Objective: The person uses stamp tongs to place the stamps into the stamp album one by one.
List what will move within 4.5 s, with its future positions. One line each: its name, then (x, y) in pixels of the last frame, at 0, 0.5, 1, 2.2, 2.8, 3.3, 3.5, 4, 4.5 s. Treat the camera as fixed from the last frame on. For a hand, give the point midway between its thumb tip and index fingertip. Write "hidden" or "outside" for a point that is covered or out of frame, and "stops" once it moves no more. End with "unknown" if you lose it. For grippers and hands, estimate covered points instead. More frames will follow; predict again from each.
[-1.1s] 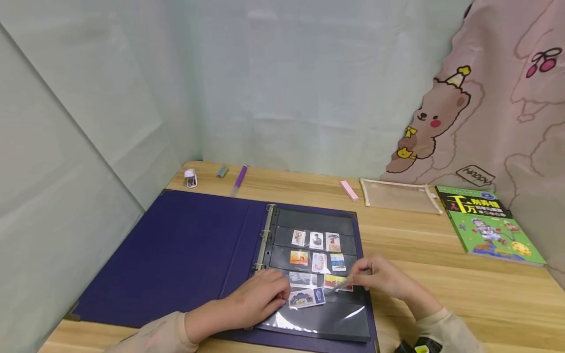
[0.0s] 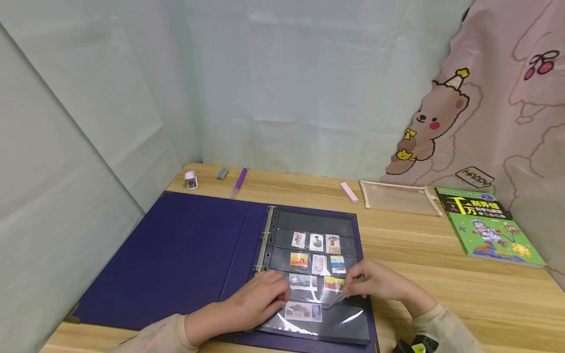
metal stamp tongs: (342, 294) (348, 293) (358, 284) (405, 250) (419, 249) (420, 252) (420, 252) (419, 252) hidden
right hand: (339, 295) (346, 292) (359, 284) (404, 253) (421, 253) (424, 256) stops

